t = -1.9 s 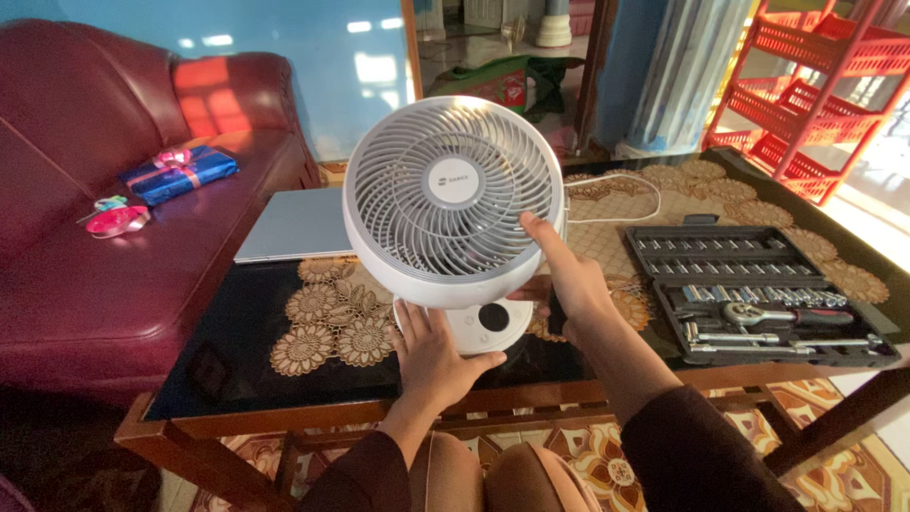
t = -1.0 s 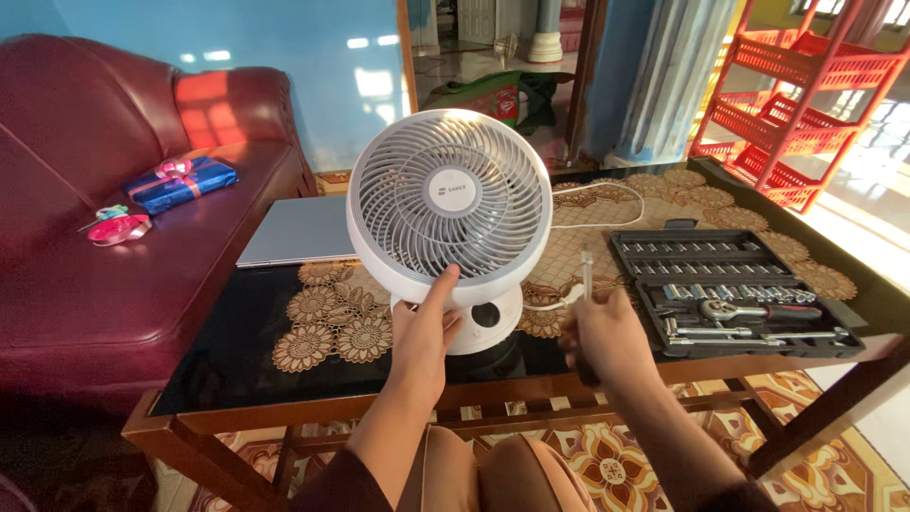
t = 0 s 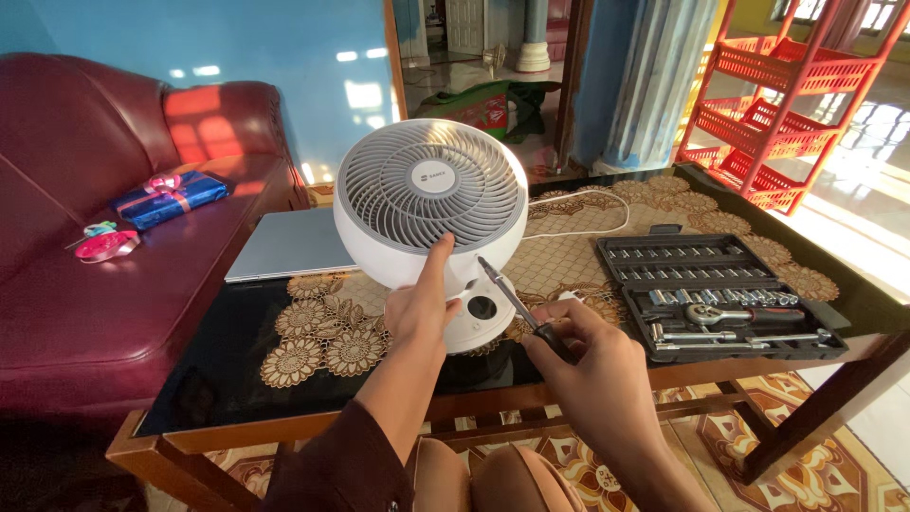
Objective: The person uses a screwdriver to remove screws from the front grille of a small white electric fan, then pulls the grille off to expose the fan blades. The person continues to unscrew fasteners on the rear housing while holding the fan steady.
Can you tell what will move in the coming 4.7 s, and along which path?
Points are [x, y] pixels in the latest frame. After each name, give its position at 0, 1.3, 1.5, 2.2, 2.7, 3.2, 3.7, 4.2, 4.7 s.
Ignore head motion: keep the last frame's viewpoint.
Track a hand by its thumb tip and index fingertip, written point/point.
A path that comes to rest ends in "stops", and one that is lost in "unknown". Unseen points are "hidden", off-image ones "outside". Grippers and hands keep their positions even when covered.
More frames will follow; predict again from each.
small white electric fan: [434, 232] [431, 208] [431, 201] [432, 200] [428, 208] [425, 206] [427, 207] [431, 209] [436, 214]
round gray front fan grille: [432, 181] [426, 145] [427, 137] [428, 138] [424, 145] [421, 143] [423, 144] [430, 145] [437, 150]
black-handled screwdriver: [535, 321] [515, 258] [514, 255] [507, 251] [513, 258] [519, 253] [509, 250] [515, 254] [520, 272]
left hand: [448, 238]/[445, 283] [437, 185]/[416, 239] [421, 184]/[435, 210] [423, 192]/[433, 229] [428, 186]/[425, 231] [433, 177]/[413, 222] [428, 184]/[428, 223] [436, 195]/[422, 230] [451, 199]/[432, 240]
right hand: [525, 339]/[539, 320] [503, 271]/[513, 251] [504, 271]/[515, 253] [502, 259]/[512, 256] [520, 264]/[520, 273] [514, 269]/[527, 261] [502, 264]/[514, 249] [512, 263]/[521, 263] [525, 269]/[511, 285]

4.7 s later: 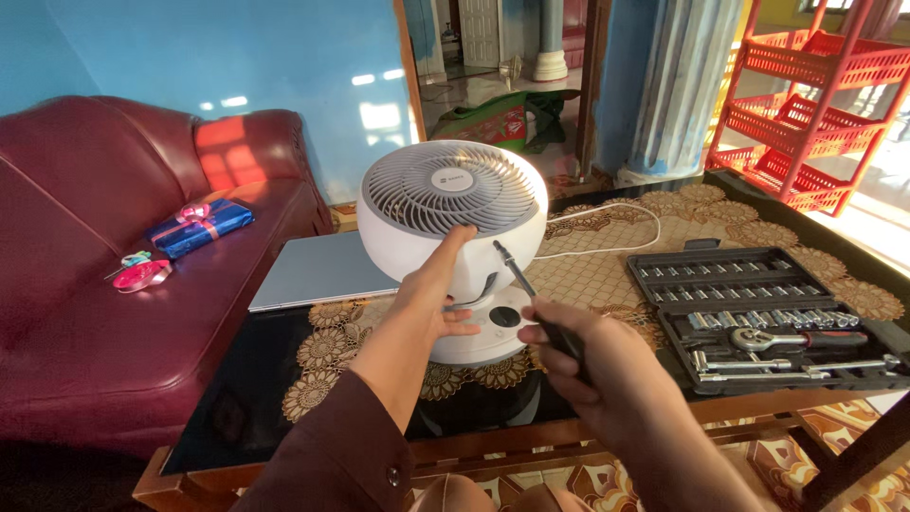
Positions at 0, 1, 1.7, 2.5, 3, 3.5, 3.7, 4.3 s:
black-handled screwdriver: [540, 306] [542, 309] [552, 308] [565, 299] [554, 306] [558, 309] [560, 311] [555, 303]
left hand: [466, 231]/[449, 270] [474, 236]/[457, 281] [470, 238]/[453, 280] [468, 238]/[451, 280] [457, 253]/[452, 275] [467, 246]/[448, 283] stops
right hand: [545, 302]/[531, 319] [541, 322]/[541, 324] [566, 328]/[554, 333] [598, 307]/[577, 312] [562, 329]/[565, 308] [569, 291]/[568, 337] [579, 304]/[565, 315] [554, 320]/[570, 308]

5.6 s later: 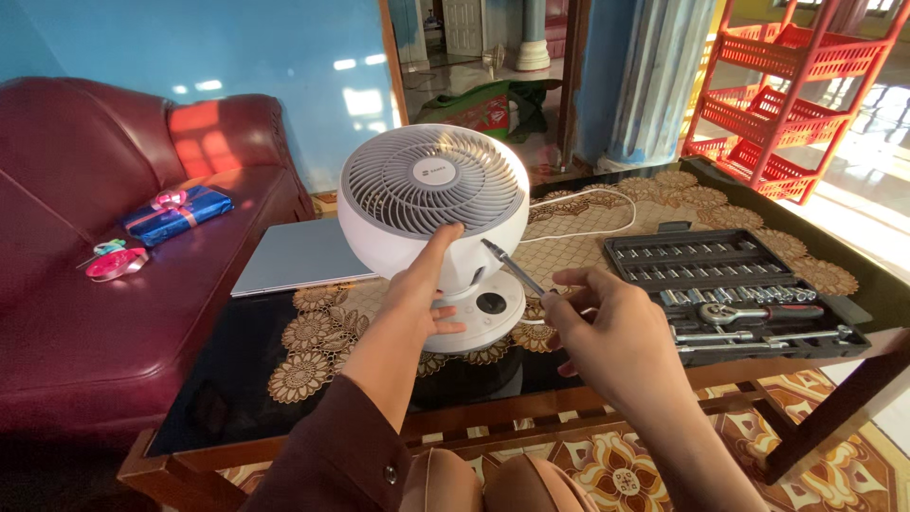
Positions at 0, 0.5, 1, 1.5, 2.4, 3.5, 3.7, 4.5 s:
black-handled screwdriver: [542, 293] [540, 300] [542, 298] [535, 306] [542, 296] [542, 305] [534, 303] [543, 313]
right hand: [546, 296]/[559, 283] [529, 316]/[561, 294] [551, 299]/[551, 329] [548, 297]/[541, 341] [551, 308]/[570, 291] [539, 325]/[560, 296] [544, 319]/[552, 332] [526, 323]/[548, 309]

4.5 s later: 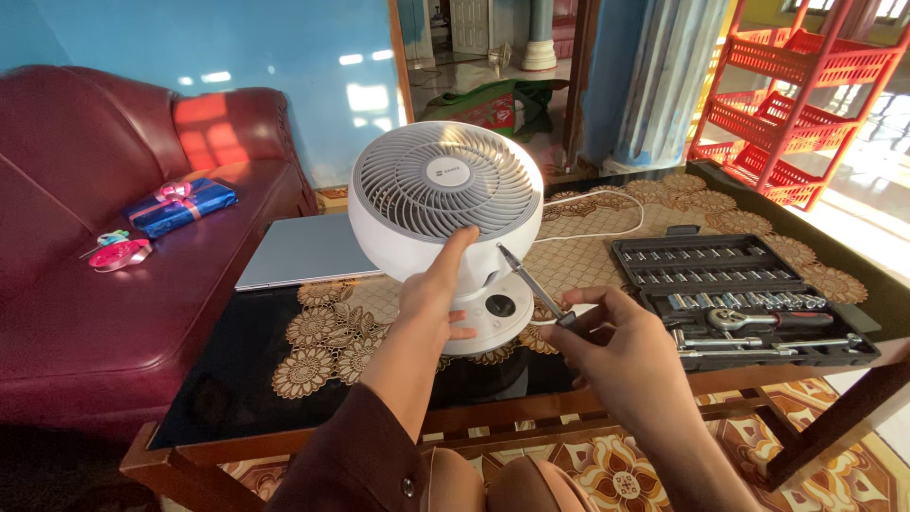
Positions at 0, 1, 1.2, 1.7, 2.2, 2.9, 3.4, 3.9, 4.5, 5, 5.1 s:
black-handled screwdriver: [557, 313] [557, 316] [556, 315] [560, 258] [543, 259] [544, 258] [554, 260] [553, 261] [559, 266] [552, 263] [550, 260]
left hand: [474, 233]/[455, 276] [480, 239]/[457, 280] [479, 238]/[460, 277] [477, 239]/[462, 282] [485, 243]/[472, 281] [485, 245]/[474, 282] [487, 245]/[478, 284] stops
right hand: [541, 323]/[562, 309] [547, 328]/[563, 328] [553, 337]/[565, 343] [509, 264]/[523, 267] [507, 255]/[508, 264] [511, 256]/[512, 261] [514, 251]/[515, 265] [518, 262]/[518, 265] [523, 257]/[520, 269] [518, 264]/[521, 261] [515, 266]/[520, 263]

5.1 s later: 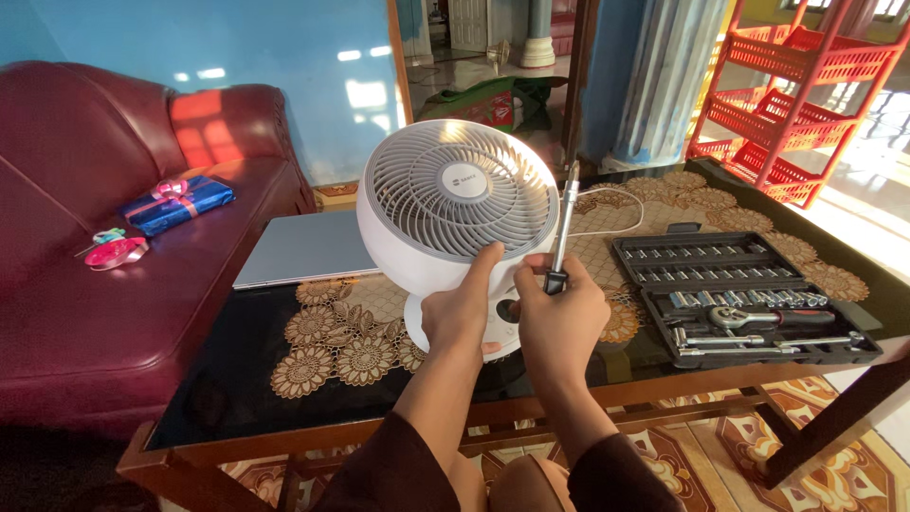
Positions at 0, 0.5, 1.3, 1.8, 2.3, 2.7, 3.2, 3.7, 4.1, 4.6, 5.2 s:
small white electric fan: [458, 236] [458, 233] [448, 226] [450, 222] [448, 221] [445, 226] [448, 228] [451, 233] stops
round gray front fan grille: [462, 183] [460, 181] [445, 177] [446, 176] [445, 176] [441, 181] [442, 190] [448, 195] stops
black-handled screwdriver: [557, 262] [596, 271] [623, 263] [614, 262] [572, 254] [624, 254] [624, 233] [600, 196] [565, 151] [539, 155] [560, 130]
left hand: [500, 248]/[478, 280] [494, 250]/[479, 287] [465, 246]/[457, 277] [463, 247]/[451, 280] [464, 249]/[451, 284] [459, 253]/[448, 282] [448, 268]/[441, 286] [433, 267]/[414, 290] [365, 199]/[356, 192] [371, 196]/[359, 194] [370, 205]/[359, 203]
right hand: [522, 267]/[526, 264] [557, 275]/[564, 269] [607, 277]/[610, 284] [600, 276]/[601, 282] [560, 271]/[571, 278] [604, 252]/[597, 258] [602, 200]/[583, 215] [559, 201]/[569, 214] [536, 176]/[542, 184] [526, 176]/[541, 164] [537, 158]/[543, 154]

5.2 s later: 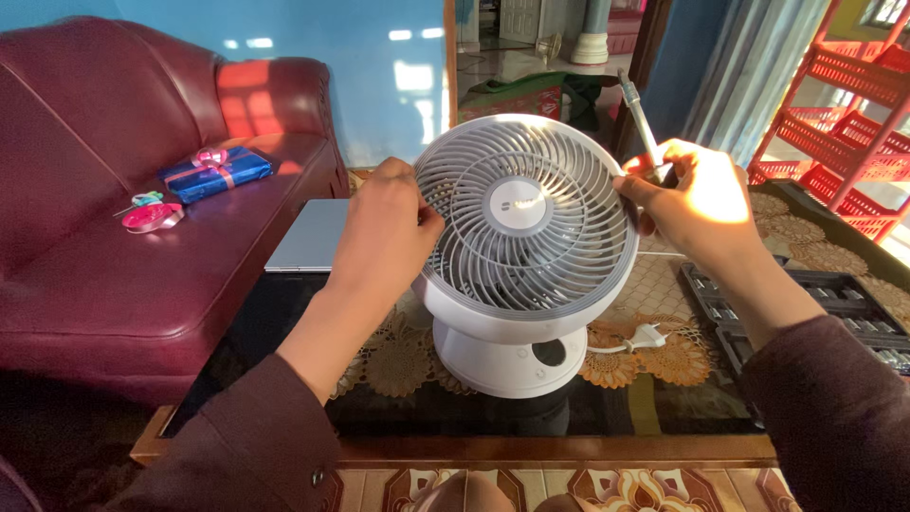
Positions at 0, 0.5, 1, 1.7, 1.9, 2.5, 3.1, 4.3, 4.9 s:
round gray front fan grille: [518, 208] [519, 205] [518, 194] [520, 159] [575, 149] [713, 186] [865, 244] [896, 212] [793, 293]
black-handled screwdriver: [654, 154] [642, 164] [629, 167] [704, 153] [782, 163] outside outside outside outside
left hand: [426, 215]/[414, 211] [429, 206]/[414, 202] [422, 163]/[392, 129] [383, 148]/[378, 137] [426, 142]/[419, 124] [542, 185]/[540, 156] [682, 218]/[701, 179] [673, 173]/[670, 186] [665, 297]/[657, 298]
right hand: [622, 182]/[628, 178] [616, 186]/[610, 189] [607, 198]/[617, 183] [673, 134]/[668, 165] [747, 155]/[726, 172] outside/[903, 209] outside outside outside/[900, 354]

